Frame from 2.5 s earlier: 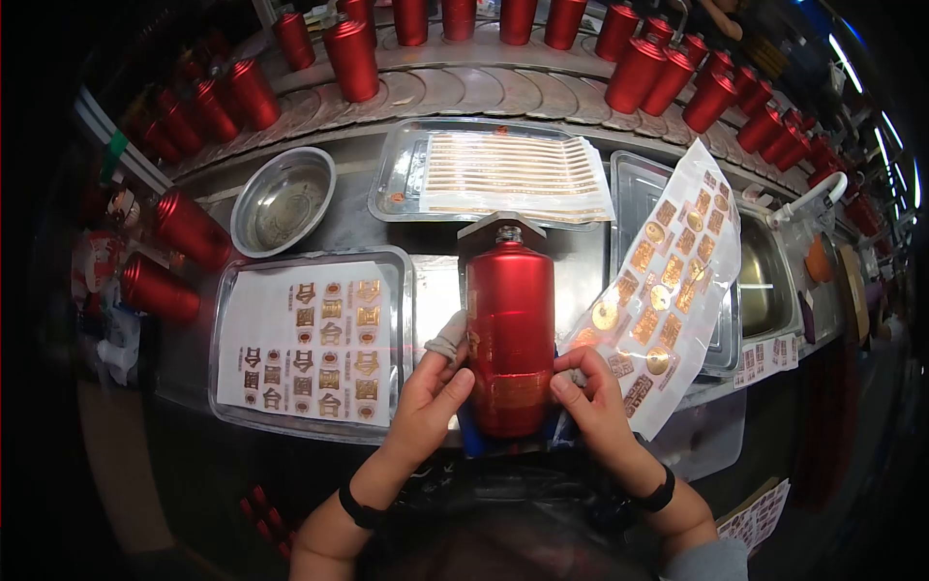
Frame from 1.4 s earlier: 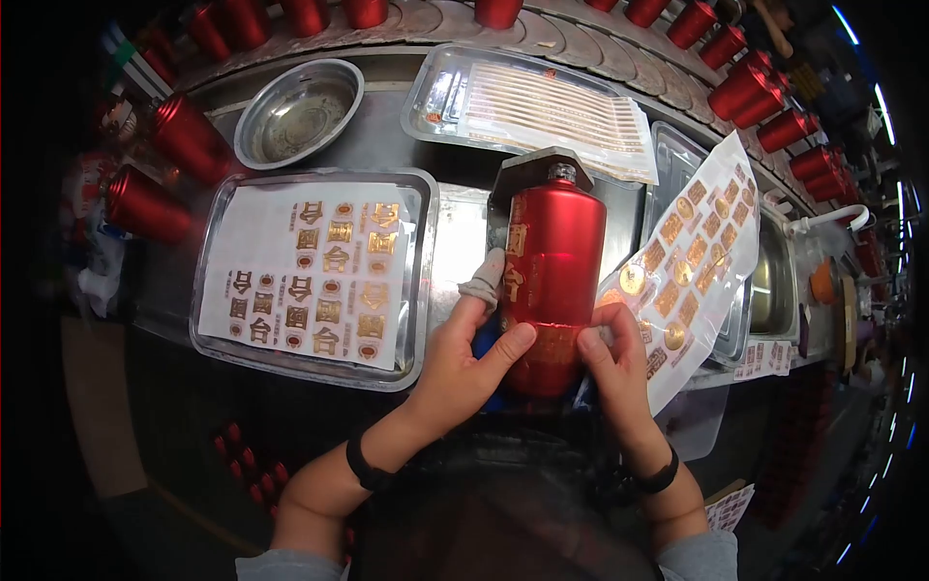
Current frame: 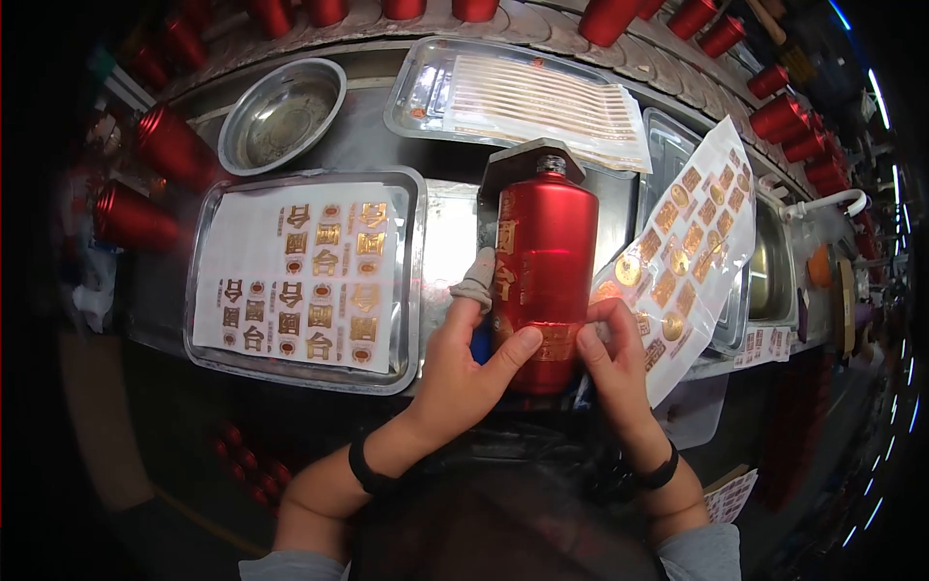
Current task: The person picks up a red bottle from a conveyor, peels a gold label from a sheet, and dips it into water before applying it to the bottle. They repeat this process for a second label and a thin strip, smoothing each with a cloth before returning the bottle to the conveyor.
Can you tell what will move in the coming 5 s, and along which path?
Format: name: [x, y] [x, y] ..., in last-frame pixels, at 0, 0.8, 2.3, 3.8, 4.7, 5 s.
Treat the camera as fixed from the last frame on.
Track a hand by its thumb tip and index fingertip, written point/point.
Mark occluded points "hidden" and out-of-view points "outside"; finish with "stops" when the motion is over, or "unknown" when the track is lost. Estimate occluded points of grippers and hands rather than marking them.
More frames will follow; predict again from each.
dark blue scraper card: hidden [603, 386] [632, 333] [569, 396] [622, 350] [595, 363]
left hand: [536, 335]/[495, 258] [543, 335]/[502, 263] [530, 337]/[493, 261] [508, 349]/[491, 271] [546, 414]/[555, 355] [542, 407]/[538, 326]
right hand: [576, 332]/[582, 317] [580, 341]/[586, 322] [634, 329]/[630, 305] [586, 415]/[562, 404] [615, 346]/[630, 330] [587, 352]/[604, 334]

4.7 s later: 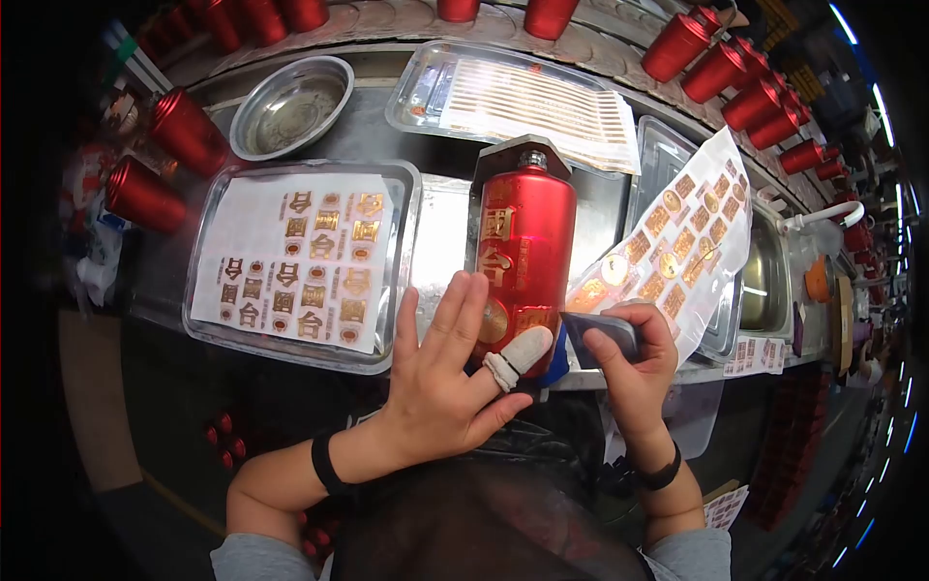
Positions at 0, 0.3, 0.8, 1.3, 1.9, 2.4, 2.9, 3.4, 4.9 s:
dark blue scraper card: [598, 338] [568, 345] [597, 335] [591, 377] hidden hidden hidden hidden hidden
left hand: [520, 398]/[530, 338] [517, 391]/[513, 306] [510, 367]/[462, 251] [510, 359]/[491, 282] [504, 373]/[466, 261] [500, 322]/[462, 241] [510, 317]/[460, 240] [524, 307]/[468, 232] [494, 301]/[469, 244]
right hand: [591, 334]/[608, 319] [560, 334]/[578, 318] [595, 319]/[608, 314] [590, 329]/[581, 335] [536, 323]/[564, 323] [542, 321]/[565, 323] [544, 321]/[565, 323] [540, 315]/[562, 324] [552, 314]/[566, 325]

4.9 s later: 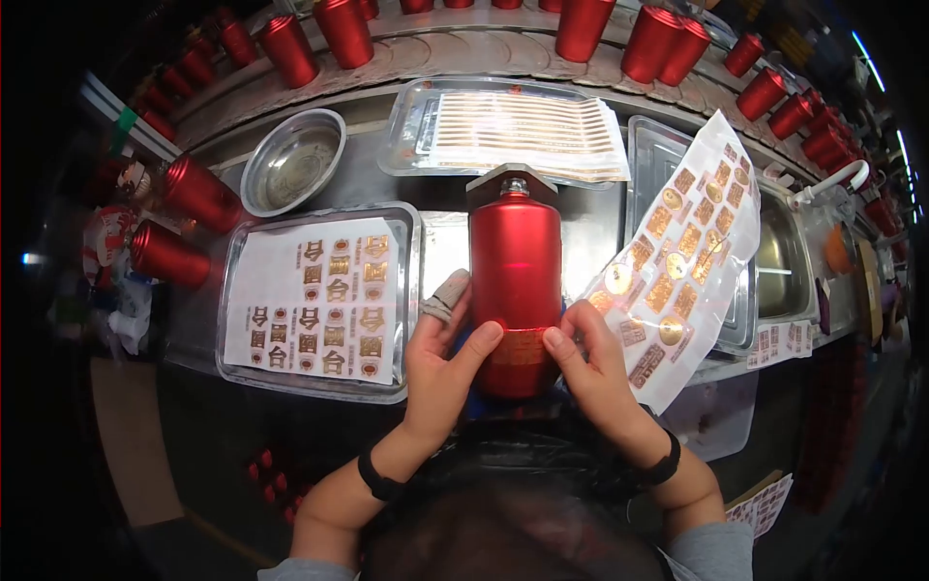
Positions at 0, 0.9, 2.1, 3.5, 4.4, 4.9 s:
dark blue scraper card: hidden [595, 380] [604, 346] [665, 286] [643, 197] [599, 228]
left hand: [488, 327]/[463, 276] [531, 394]/[559, 337] [515, 387]/[472, 290] [556, 420]/[575, 332] [460, 328]/[429, 241] [531, 78]/[543, 44]
right hand: [545, 333]/[564, 341] [593, 317]/[583, 332] [592, 332]/[608, 322] [653, 222]/[645, 229] [624, 156]/[628, 164] [575, 137]/[581, 138]

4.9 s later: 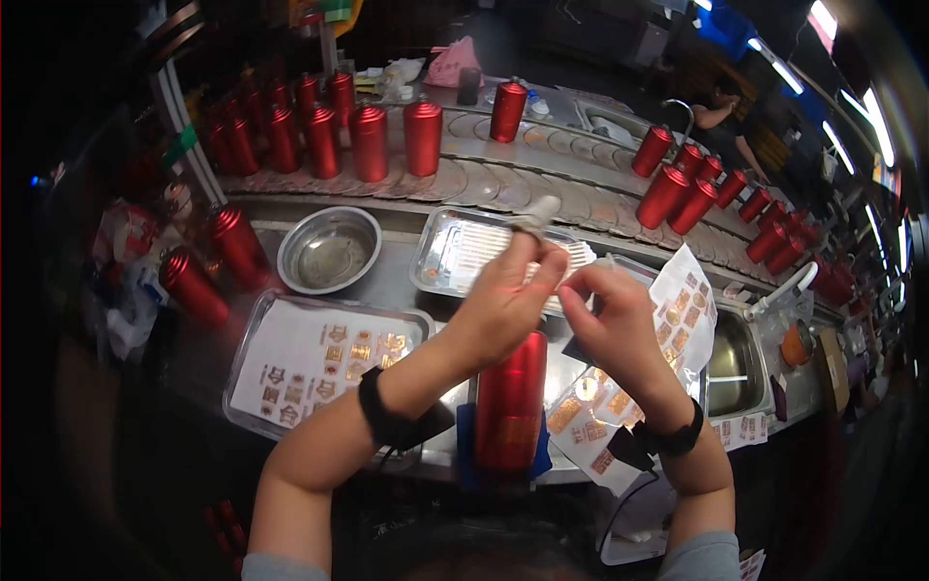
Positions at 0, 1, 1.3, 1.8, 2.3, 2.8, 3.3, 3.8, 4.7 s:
dark blue scraper card: [579, 349] hidden hidden hidden [590, 504] [587, 502] [578, 497] hidden hidden
thin gold strip: [563, 282] [533, 442] [523, 476] [521, 462] [530, 462] [522, 461] [520, 461] [523, 460] [545, 457]
left hand: [554, 258]/[561, 229] [526, 497]/[545, 468] [495, 477]/[493, 431] [477, 460]/[466, 418] [498, 458]/[471, 401] [478, 455]/[452, 399] [478, 466]/[461, 414] [476, 480]/[485, 463] [522, 472]/[525, 468]
right hand: [571, 293]/[574, 292] [541, 508]/[539, 493] [552, 475]/[554, 479] [564, 462]/[567, 466] [568, 463]/[570, 468] [565, 461]/[567, 466] [557, 458]/[561, 463] [557, 458]/[561, 463] [550, 455]/[554, 461]

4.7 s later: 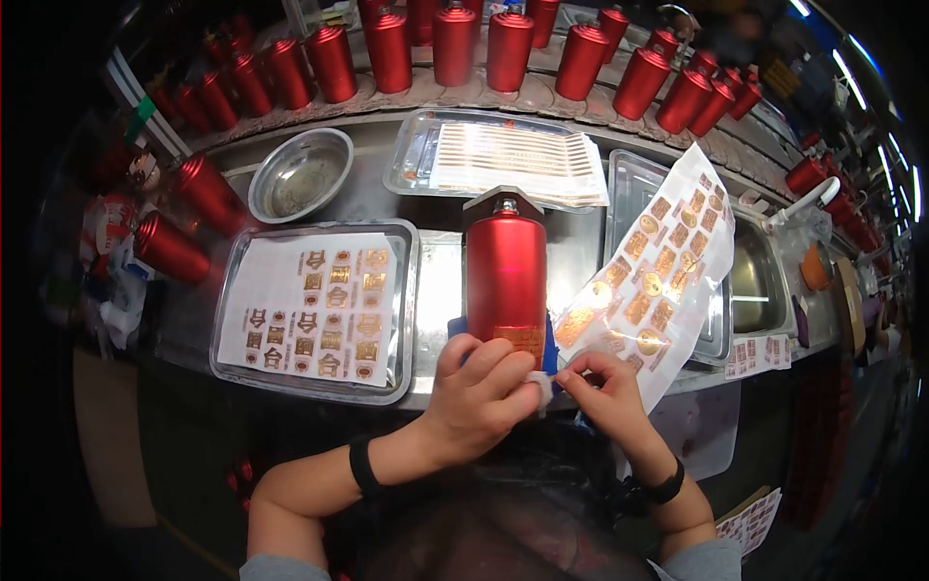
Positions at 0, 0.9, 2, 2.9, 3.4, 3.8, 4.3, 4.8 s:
thin gold strip: [552, 378] [539, 383] [531, 385] [536, 382] [522, 385] [531, 384] [529, 385] [516, 387]
left hand: [525, 397]/[527, 393] [515, 392]/[517, 388] [499, 392]/[508, 390] [519, 388]/[520, 384] [489, 392]/[491, 386] [511, 393]/[511, 388] [501, 394]/[503, 391] [489, 391]/[488, 382]
right hand: [559, 375]/[564, 383] [557, 384]/[562, 388] [547, 384]/[553, 386] [544, 384]/[549, 389] [550, 385]/[553, 388] [543, 385]/[546, 390] stops

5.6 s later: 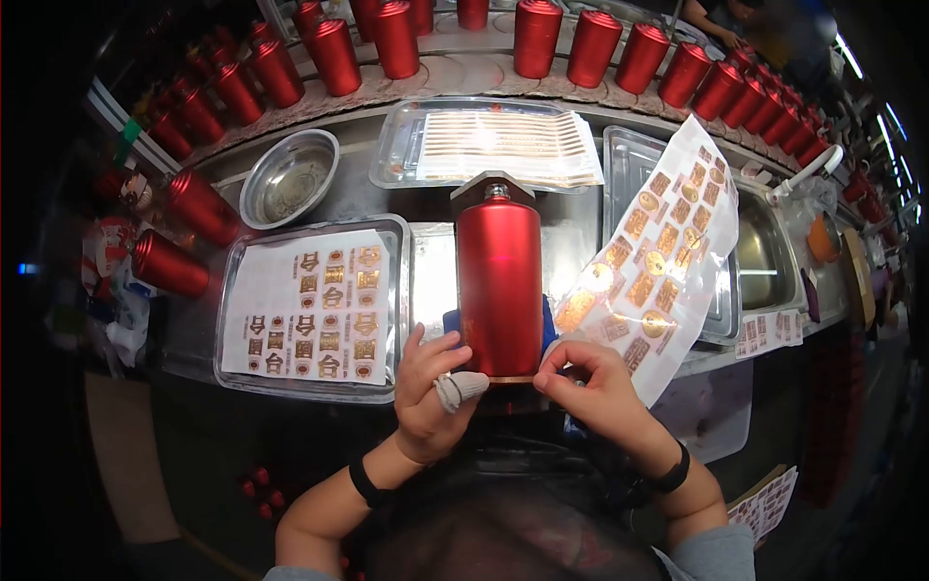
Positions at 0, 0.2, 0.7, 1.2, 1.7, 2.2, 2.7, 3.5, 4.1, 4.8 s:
left hand: [484, 384]/[479, 375] [500, 388]/[502, 379] [488, 383]/[484, 376] [495, 386]/[504, 383] [503, 381]/[498, 375] [485, 384]/[492, 379] [481, 384]/[492, 382] [497, 389]/[514, 384] [489, 382]/[485, 323] [518, 379]/[506, 318]
right hand: [537, 381]/[544, 383] [538, 375]/[545, 379] [532, 379]/[535, 379] [529, 375]/[537, 378] [536, 379]/[545, 373] [512, 379]/[544, 371] [513, 382]/[544, 373] [544, 384]/[548, 370] [538, 413]/[532, 392] [495, 420]/[484, 404]

